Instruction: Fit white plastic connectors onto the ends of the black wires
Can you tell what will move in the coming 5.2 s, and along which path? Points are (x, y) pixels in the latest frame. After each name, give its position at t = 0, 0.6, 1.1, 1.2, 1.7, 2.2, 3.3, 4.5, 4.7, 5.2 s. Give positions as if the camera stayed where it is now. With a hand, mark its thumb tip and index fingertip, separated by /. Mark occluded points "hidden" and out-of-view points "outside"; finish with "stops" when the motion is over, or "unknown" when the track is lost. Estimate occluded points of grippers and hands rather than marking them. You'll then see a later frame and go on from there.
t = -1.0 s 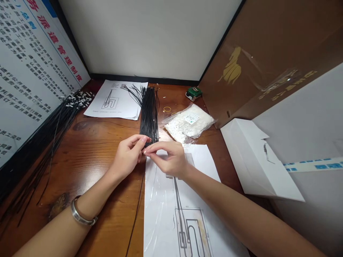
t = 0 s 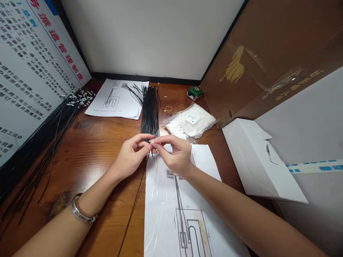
black wire: (137, 193) (135, 191) (130, 191) (130, 191) (130, 191) (130, 191) (131, 191) (130, 193) (138, 195) (133, 195)
small white plastic connector: (151, 142) (154, 134) (152, 135) (151, 136) (154, 133) (155, 135) (154, 136) (158, 144) stops
left hand: (155, 145)/(154, 139) (154, 138)/(150, 140) (153, 141)/(152, 140) (153, 141)/(152, 141) (154, 140)/(151, 141) (153, 141)/(153, 141) (153, 140)/(152, 141) (159, 149)/(157, 149) (159, 149)/(160, 153) (157, 147)/(159, 155)
right hand: (155, 144)/(154, 144) (156, 135)/(155, 132) (153, 138)/(152, 137) (153, 139)/(152, 138) (156, 136)/(152, 133) (155, 135)/(158, 137) (155, 136)/(157, 138) (159, 143)/(166, 151) stops

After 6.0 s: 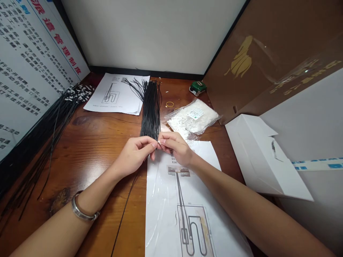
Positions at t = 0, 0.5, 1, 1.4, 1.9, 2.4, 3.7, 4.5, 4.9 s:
black wire: (130, 191) (119, 192) (118, 192) (119, 192) (118, 193) (118, 194) (123, 192) stops
left hand: (158, 144)/(158, 153) (155, 146)/(157, 152) (156, 143)/(157, 150) (156, 143)/(157, 153) (158, 144)/(156, 153) (158, 145)/(154, 155) (156, 139)/(153, 141) stops
right hand: (160, 141)/(166, 150) (159, 143)/(165, 151) (158, 141)/(164, 151) (158, 141)/(163, 151) (159, 142)/(164, 151) (157, 143)/(163, 153) (155, 137)/(158, 139) stops

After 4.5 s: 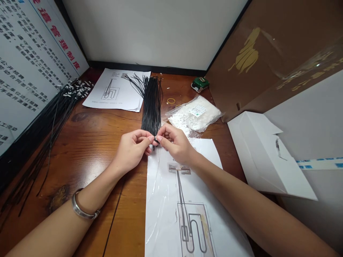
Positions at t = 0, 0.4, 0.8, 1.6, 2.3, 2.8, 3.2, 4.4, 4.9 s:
black wire: (123, 189) (123, 189) (123, 189) (126, 189) (135, 188) (134, 188) (133, 188) (135, 188) (143, 168)
small white plastic connector: (155, 137) (155, 136) (155, 133) (155, 131) (155, 133) (155, 133) (156, 132) (155, 131) (185, 100)
left hand: (158, 138)/(154, 140) (157, 136)/(153, 139) (157, 134)/(154, 138) (156, 134)/(153, 137) (158, 136)/(155, 139) (158, 137)/(156, 139) (159, 135)/(155, 138) (156, 134)/(155, 137) (160, 142)/(161, 138)
right hand: (157, 137)/(160, 140) (156, 136)/(159, 139) (157, 134)/(159, 139) (156, 136)/(157, 135) (157, 135)/(156, 136) (157, 136)/(156, 136) (156, 135)/(156, 134) (156, 134)/(155, 134) (194, 97)/(187, 102)

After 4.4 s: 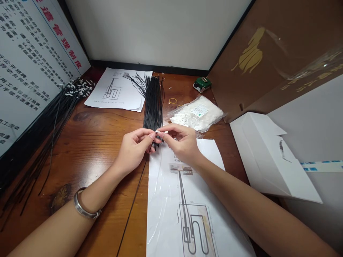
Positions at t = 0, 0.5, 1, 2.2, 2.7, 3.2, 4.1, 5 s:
black wire: (137, 188) (144, 168) hidden hidden hidden hidden hidden hidden
small white plastic connector: (157, 131) (188, 100) hidden hidden hidden hidden hidden hidden
black wire: hidden hidden hidden (147, 112) (145, 115) (150, 146) (119, 121) (145, 193)
small white plastic connector: hidden hidden hidden (192, 113) (148, 131) (144, 151) (153, 132) (156, 123)
left hand: (158, 134)/(157, 137) (163, 143)/(163, 138) (80, 102)/(84, 96) (145, 131)/(142, 141) (150, 143)/(145, 153) (146, 133)/(150, 122) (136, 128)/(137, 124) (159, 144)/(153, 151)
right hand: (158, 134)/(157, 134) (197, 98)/(190, 102) (194, 124)/(187, 121) (197, 114)/(192, 115) (153, 133)/(150, 133) (149, 153)/(144, 158) (157, 133)/(153, 135) (163, 128)/(162, 126)

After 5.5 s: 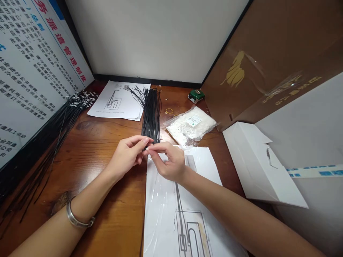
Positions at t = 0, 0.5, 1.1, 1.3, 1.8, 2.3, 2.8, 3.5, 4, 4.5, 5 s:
black wire: (145, 196) (126, 192) (127, 193) (127, 193) (146, 193) (135, 193) (137, 192) (136, 192) stops
small white plastic connector: (148, 148) (152, 136) (151, 138) stops
left hand: (152, 137)/(153, 143) (153, 142)/(152, 144) (153, 142)/(152, 145) (152, 140)/(151, 144) (148, 138)/(145, 140) (153, 142)/(151, 145) (152, 142)/(151, 145) (152, 142)/(150, 148) stops
right hand: (151, 151)/(148, 149) (153, 136)/(155, 136) (152, 139)/(153, 138) (152, 138)/(153, 137) (151, 143)/(150, 143) (152, 139)/(153, 139) (152, 140)/(152, 140) (153, 141)/(151, 142) stops

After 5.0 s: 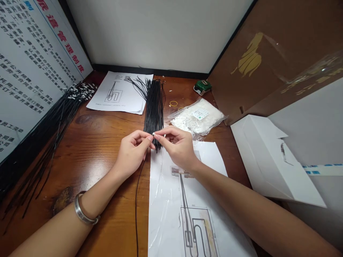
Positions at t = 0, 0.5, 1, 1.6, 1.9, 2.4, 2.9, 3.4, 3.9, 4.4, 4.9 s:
black wire: (137, 190) (138, 190) (139, 190) (144, 190) (143, 190) (139, 190) (137, 189) (138, 190) (142, 190) (139, 190) (139, 190)

